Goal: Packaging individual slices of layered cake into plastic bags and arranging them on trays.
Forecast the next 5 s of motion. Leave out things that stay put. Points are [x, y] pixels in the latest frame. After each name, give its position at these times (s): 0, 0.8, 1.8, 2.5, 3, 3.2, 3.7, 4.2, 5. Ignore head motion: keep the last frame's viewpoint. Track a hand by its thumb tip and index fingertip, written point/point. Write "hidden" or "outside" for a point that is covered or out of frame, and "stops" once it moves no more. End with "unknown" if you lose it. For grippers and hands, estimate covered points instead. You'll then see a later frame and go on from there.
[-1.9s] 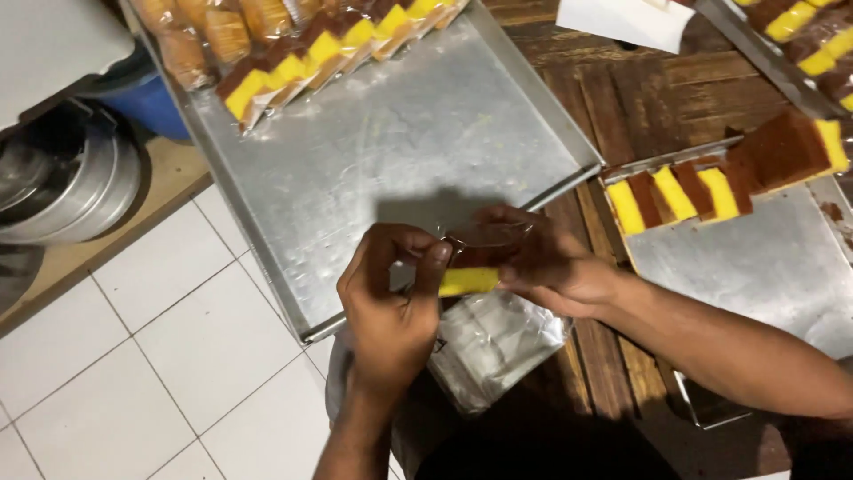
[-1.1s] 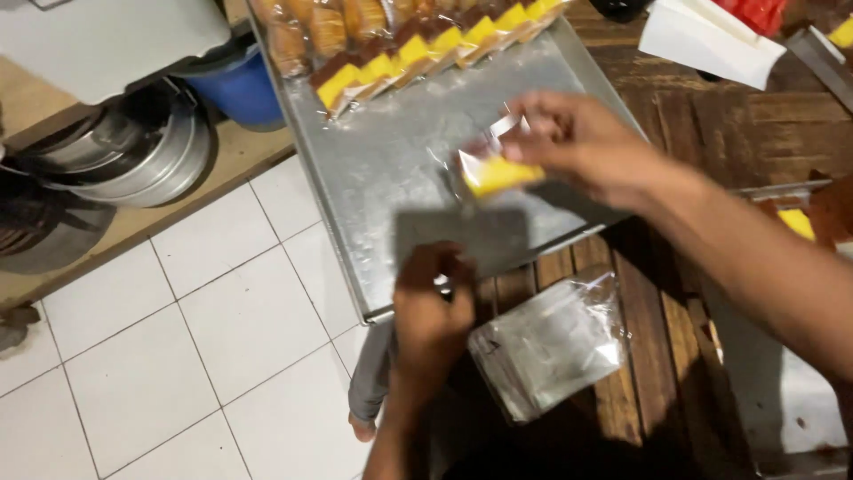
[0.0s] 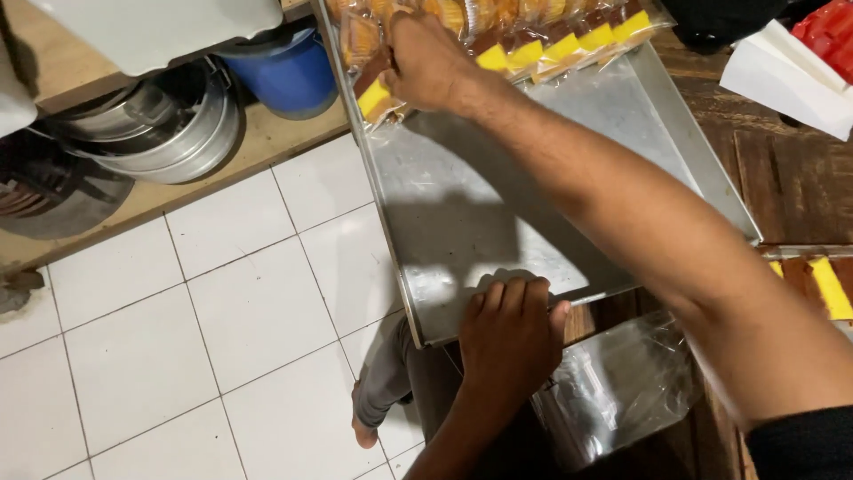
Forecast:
row of wrapped cake slices: [522, 56] [498, 57] [514, 50] [522, 50] [513, 55] [526, 53] [528, 52] [514, 55] [518, 56]
left hand: [562, 304]/[542, 291] [393, 120]/[387, 38] [394, 106]/[381, 45] [396, 101]/[371, 42] [386, 108]/[379, 72] [406, 104]/[391, 31] [468, 92]/[458, 37] [467, 89]/[456, 38] [499, 80]/[464, 63]
right hand: [392, 76]/[391, 64] [561, 50]/[551, 21] [430, 107]/[406, 33] [437, 95]/[434, 52] [486, 86]/[462, 23] [549, 53]/[566, 21] [547, 73]/[541, 28] [514, 82]/[507, 32] [543, 68]/[537, 34]

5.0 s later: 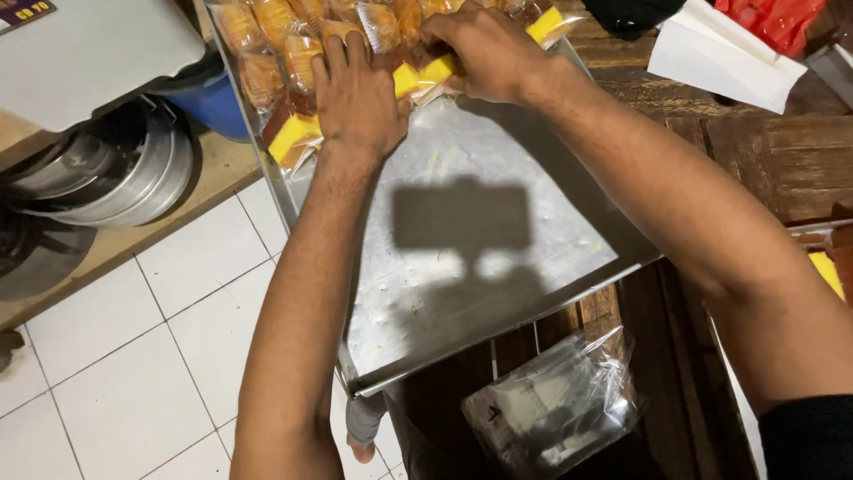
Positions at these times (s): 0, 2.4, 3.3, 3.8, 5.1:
row of wrapped cake slices: [429, 72] [452, 101] stops
stack of clear plastic bags: [552, 404] [623, 432] [579, 404] [583, 439] [571, 433]
single clear plastic bag: hidden hidden hidden [610, 403] [752, 363]
left hand: [411, 102]/[372, 88] outside outside/[542, 410] [592, 412]/[581, 396] [724, 399]/[703, 338]

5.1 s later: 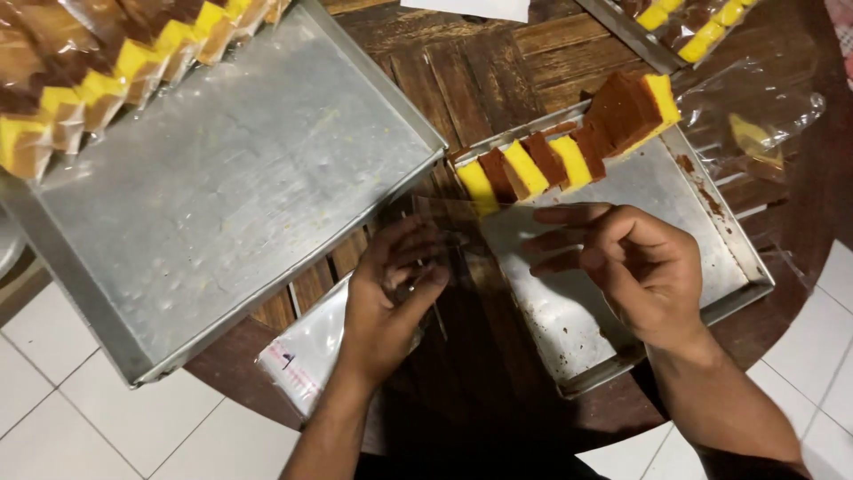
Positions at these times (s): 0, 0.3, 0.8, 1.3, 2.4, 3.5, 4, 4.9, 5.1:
single clear plastic bag: [460, 233] [478, 247] [478, 275] [498, 287] [478, 281] [485, 267] [472, 259] [484, 272] [484, 275]
left hand: [441, 271]/[421, 224] [434, 267]/[431, 255] [449, 272]/[454, 263] [461, 279]/[463, 279] [463, 282]/[472, 282] [465, 299]/[464, 289] [458, 285]/[459, 281] [466, 296]/[466, 281] [468, 299]/[467, 280]
right hand: [588, 249]/[590, 266] [587, 265]/[594, 277] [549, 281]/[535, 282] [516, 297]/[500, 272] [503, 326]/[490, 317] [530, 279]/[570, 267] [490, 308]/[504, 282] [504, 284]/[504, 274] [506, 299]/[503, 277]

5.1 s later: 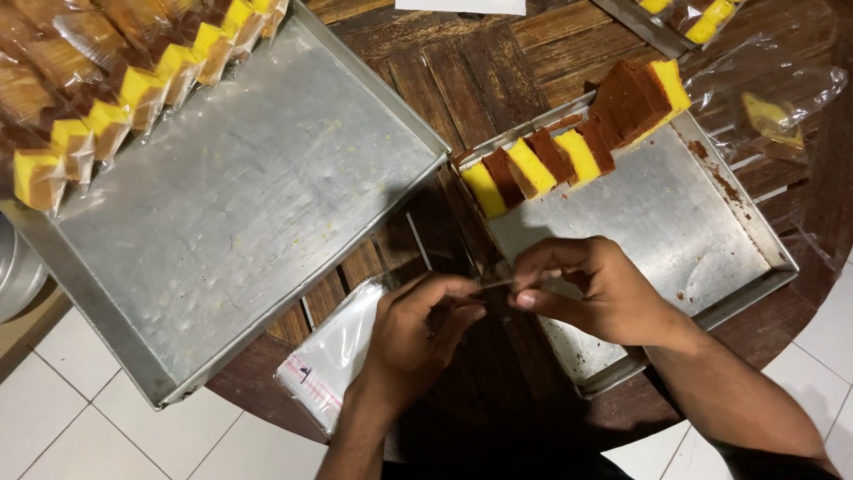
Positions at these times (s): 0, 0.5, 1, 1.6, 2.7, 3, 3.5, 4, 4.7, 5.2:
single clear plastic bag: [493, 284] [498, 293] [495, 290] [509, 308] [513, 300] [494, 293] [452, 295] [455, 319] [478, 341] [491, 316]
left hand: [479, 309]/[476, 289] [484, 313]/[478, 303] [464, 314]/[463, 296] [461, 323]/[473, 289] [431, 312]/[483, 254] [436, 327]/[450, 249] [442, 311]/[451, 223] [452, 355]/[466, 233] [476, 379]/[519, 279] [504, 361]/[510, 275]
right hand: [517, 306]/[513, 285] [519, 318]/[510, 277] [527, 294]/[528, 290] [539, 352]/[503, 324] [603, 358]/[479, 265] [526, 414]/[491, 281] [486, 448]/[451, 329] [561, 336]/[501, 312] [546, 353]/[507, 324] [594, 370]/[510, 289]

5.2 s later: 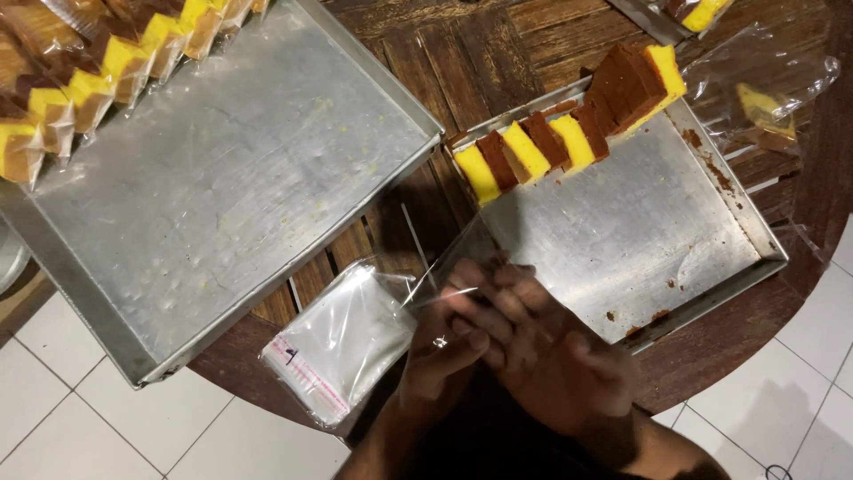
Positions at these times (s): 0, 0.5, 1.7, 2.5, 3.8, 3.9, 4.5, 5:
single clear plastic bag: [473, 293] [502, 317] [442, 307] [422, 330] [501, 254] [516, 252] [498, 240] [503, 249]
yellow and brown cake slice: [580, 139] [580, 139] [580, 139] [576, 138] [593, 225] [591, 225] [611, 222] [622, 234]
left hand: [485, 339]/[494, 254] [487, 318]/[463, 234] [373, 263]/[415, 229] [359, 292]/[393, 254] [461, 219]/[484, 198] [472, 214]/[490, 196] [446, 208]/[467, 189] [445, 210]/[463, 191]
right hand: [575, 345]/[493, 265] [456, 389]/[464, 298] [582, 362]/[579, 332] [559, 176]/[591, 147] [564, 259]/[583, 191] [567, 254]/[583, 191] [619, 253]/[635, 180] [618, 270]/[620, 211]

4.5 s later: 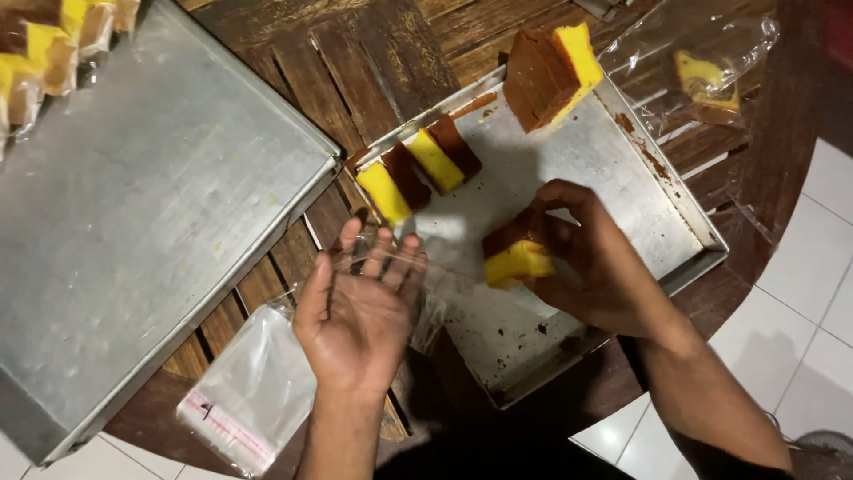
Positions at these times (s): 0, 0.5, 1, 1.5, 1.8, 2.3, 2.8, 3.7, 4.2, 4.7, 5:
single clear plastic bag: [393, 287] [405, 292] [397, 294] [410, 313] [413, 314] [410, 313] [412, 311] [422, 304] [421, 285] stops
yellow and brown cake slice: [516, 253] [541, 254] [486, 435] [466, 383] [462, 374] [469, 348] [448, 360] [459, 346] [459, 340] [463, 338] [466, 337]
left hand: [327, 261]/[356, 232] [332, 260]/[358, 230] [334, 265]/[365, 236] [338, 280]/[379, 239] [332, 278]/[372, 235] [332, 278]/[371, 233] [373, 297]/[394, 217] [398, 284]/[409, 241] [420, 297]/[440, 253] [440, 309]/[440, 258] [450, 315]/[444, 263]
right hand: [533, 282]/[541, 202] [545, 289]/[543, 224] [512, 426]/[484, 378] [499, 389]/[481, 333] [500, 384]/[490, 333] [494, 371]/[496, 318] [471, 379]/[497, 370] [479, 375]/[519, 339] [478, 369]/[513, 341] [490, 364]/[518, 331] [494, 355]/[517, 333]

